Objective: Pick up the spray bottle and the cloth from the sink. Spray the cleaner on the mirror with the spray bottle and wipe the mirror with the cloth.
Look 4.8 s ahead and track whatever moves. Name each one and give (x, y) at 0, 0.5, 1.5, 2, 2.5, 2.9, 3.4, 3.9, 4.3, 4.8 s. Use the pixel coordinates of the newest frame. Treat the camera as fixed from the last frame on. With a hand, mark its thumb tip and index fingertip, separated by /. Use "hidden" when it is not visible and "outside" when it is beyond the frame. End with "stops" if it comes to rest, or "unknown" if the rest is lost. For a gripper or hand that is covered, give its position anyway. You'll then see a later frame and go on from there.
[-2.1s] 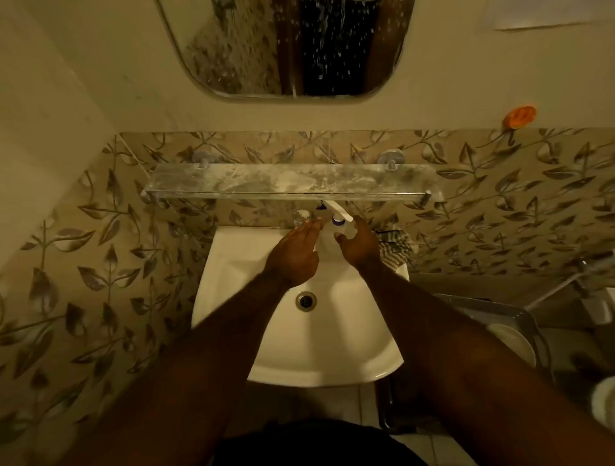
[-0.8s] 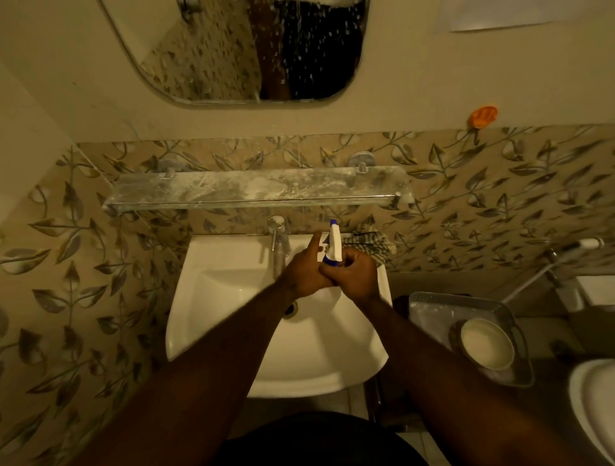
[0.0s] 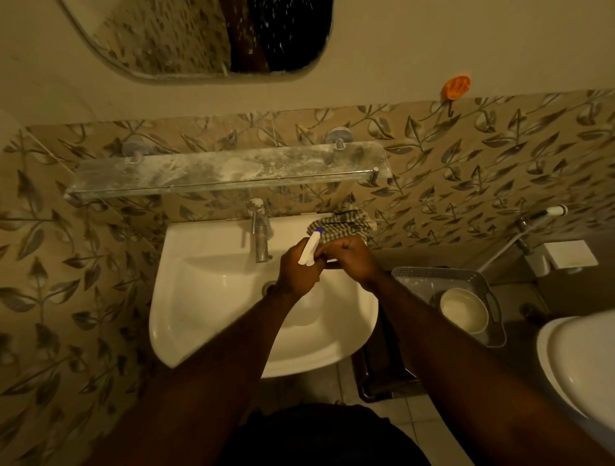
white spray bottle with blue nozzle: (307, 274) (290, 276) (274, 277) (212, 161) outside (84, 41) (200, 105) (251, 158) (190, 89) outside
checkered cloth: (341, 227) (344, 224) (328, 251) (334, 118) (259, 16) (271, 31) (334, 63) (339, 96) (304, 71) hidden
left hand: (323, 261)/(319, 248) (300, 256)/(306, 246) (287, 248)/(292, 242) (220, 91)/(220, 98) outside outside outside/(191, 5) (262, 66)/(255, 70) outside/(186, 11) outside
right hand: (325, 250)/(316, 254) (339, 250)/(332, 222) (337, 243)/(323, 241) (344, 88)/(324, 96) outside outside/(258, 3) (337, 23)/(318, 42) (344, 67)/(331, 78) (321, 32)/(311, 37) unknown

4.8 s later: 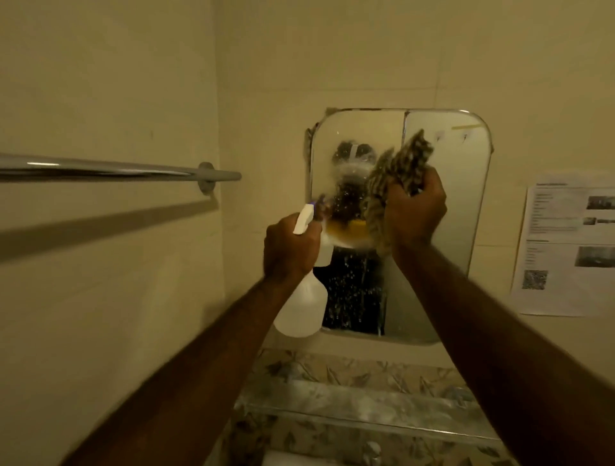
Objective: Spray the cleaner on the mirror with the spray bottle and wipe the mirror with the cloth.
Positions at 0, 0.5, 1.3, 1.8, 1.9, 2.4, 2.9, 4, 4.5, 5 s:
white spray bottle with blue nozzle: (303, 275) (282, 236) (281, 249) (275, 296) (274, 306) (279, 343) (286, 351) (309, 236) (311, 269) (308, 300)
checkered cloth: (396, 183) (334, 97) (305, 177) (304, 235) (308, 249) (323, 291) (317, 321) (366, 111) (364, 155) (360, 208)
left hand: (313, 220)/(315, 230) (287, 175)/(288, 184) (287, 189)/(284, 199) (284, 240)/(280, 247) (283, 250)/(279, 257) (290, 288)/(285, 293) (296, 296)/(293, 305) (318, 178)/(317, 184) (321, 215)/(321, 223) (319, 247)/(316, 252)
right hand: (395, 179)/(406, 166) (334, 110)/(342, 92) (308, 184)/(310, 173) (302, 240)/(304, 233) (303, 258)/(303, 251) (309, 314)/(303, 300) (306, 331)/(301, 335) (352, 123)/(353, 101) (340, 172)/(345, 152) (339, 221)/(344, 204)

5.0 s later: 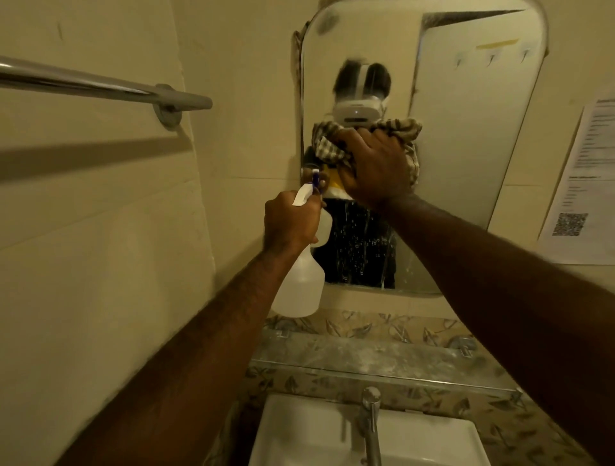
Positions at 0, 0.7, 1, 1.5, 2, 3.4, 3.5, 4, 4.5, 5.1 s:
white spray bottle with blue nozzle: (302, 255) (301, 301) (301, 312) (311, 311) (335, 269) (355, 244) (356, 250) (340, 285) (350, 305) (386, 291)
checkered cloth: (365, 142) (362, 239) (364, 265) (369, 273) (413, 194) (464, 108) (454, 132) (424, 218) (424, 267) (458, 239)
left hand: (313, 192)/(311, 198) (311, 244)/(310, 252) (314, 254)/(311, 263) (325, 253)/(324, 262) (351, 205)/(350, 211) (372, 183)/(372, 190) (371, 189)/(372, 197) (357, 229)/(354, 234) (367, 249)/(365, 251) (404, 236)/(405, 246)
right hand: (339, 159)/(344, 137) (337, 265)/(332, 248) (335, 290)/(332, 281) (339, 295)/(337, 284) (438, 158)/(440, 156) (411, 104)/(424, 57) (405, 126)/(415, 82) (382, 220)/(384, 187) (378, 281)/(366, 260) (432, 227)/(445, 197)

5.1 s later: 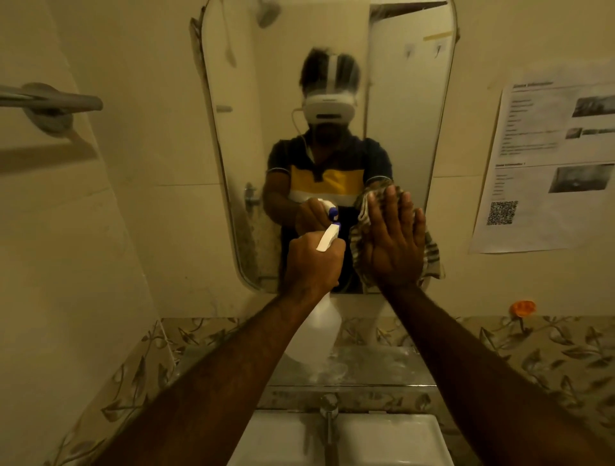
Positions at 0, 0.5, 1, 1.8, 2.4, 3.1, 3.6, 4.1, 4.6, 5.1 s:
white spray bottle with blue nozzle: (320, 298) (301, 214) (208, 182) (200, 303) (242, 321) (226, 259) (202, 224) (192, 199) (235, 220) (227, 299)
checkered cloth: (394, 235) (408, 96) (323, 37) (283, 244) (347, 262) (308, 208) (283, 154) (270, 109) (327, 157) (371, 221)
left hand: (336, 238)/(338, 248) (319, 139)/(315, 149) (216, 100)/(220, 104) (208, 240)/(214, 249) (252, 253)/(252, 260) (234, 181)/(231, 185) (211, 141)/(213, 152) (196, 104)/(199, 111) (244, 132)/(244, 142) (242, 225)/(239, 229)
right hand: (368, 225)/(378, 193) (392, 63)/(422, 20) outside (240, 264)/(226, 236) (343, 243)/(374, 229) (246, 218)/(244, 185) (222, 158)/(222, 112) (202, 110)/(203, 61) (294, 144)/(313, 103) (362, 194)/(400, 175)

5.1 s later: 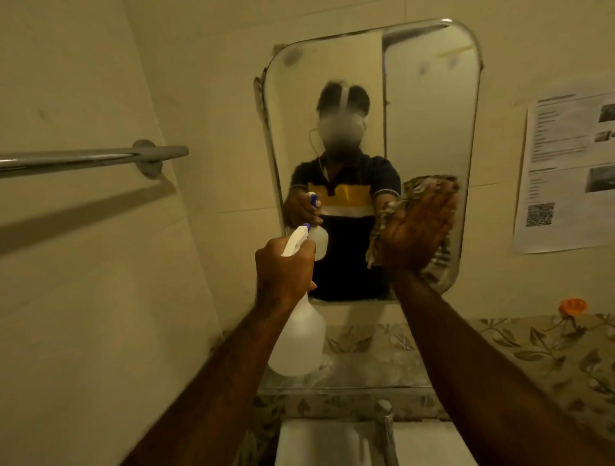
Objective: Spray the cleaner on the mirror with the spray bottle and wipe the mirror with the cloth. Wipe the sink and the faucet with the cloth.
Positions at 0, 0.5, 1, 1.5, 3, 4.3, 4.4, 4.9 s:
white spray bottle with blue nozzle: (298, 306) (308, 327) (300, 333) (284, 326) (277, 305) outside outside outside
checkered cloth: (415, 231) (399, 279) (361, 282) (324, 286) (284, 106) outside outside (336, 442)
left hand: (307, 240)/(302, 244) (318, 265)/(313, 268) (304, 269)/(302, 273) (283, 260)/(285, 268) (274, 237)/(274, 242) outside outside (285, 454)/(288, 455)
right hand: (405, 207)/(439, 187) (379, 268)/(395, 240) unknown

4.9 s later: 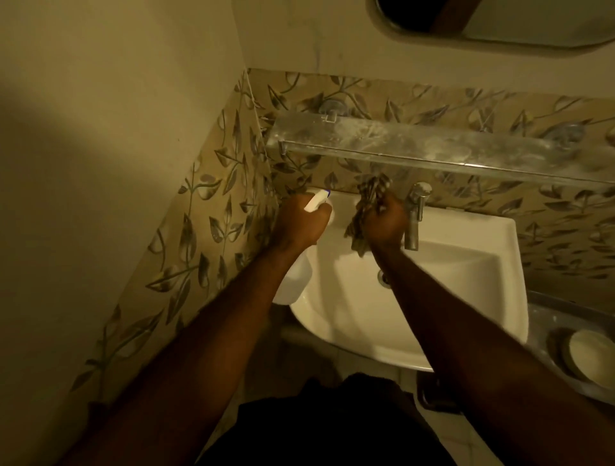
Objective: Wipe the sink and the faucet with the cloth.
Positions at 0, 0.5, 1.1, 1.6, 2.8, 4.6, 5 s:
white spray bottle with blue nozzle: (300, 252) (284, 242) (275, 254) (276, 261) (256, 329) (425, 346) (441, 318)
checkered cloth: (368, 209) (359, 201) (302, 192) (366, 205) (285, 274) hidden hidden
left hand: (326, 207)/(330, 208) (303, 196)/(300, 199) (291, 206)/(288, 210) (291, 213)/(291, 220) (267, 277)/(267, 283) (474, 319)/(463, 324) (482, 291)/(471, 299)
right hand: (373, 208)/(369, 198) (356, 212)/(369, 206) (303, 203)/(309, 203) (367, 209)/(376, 210) (280, 292)/(286, 280) unknown

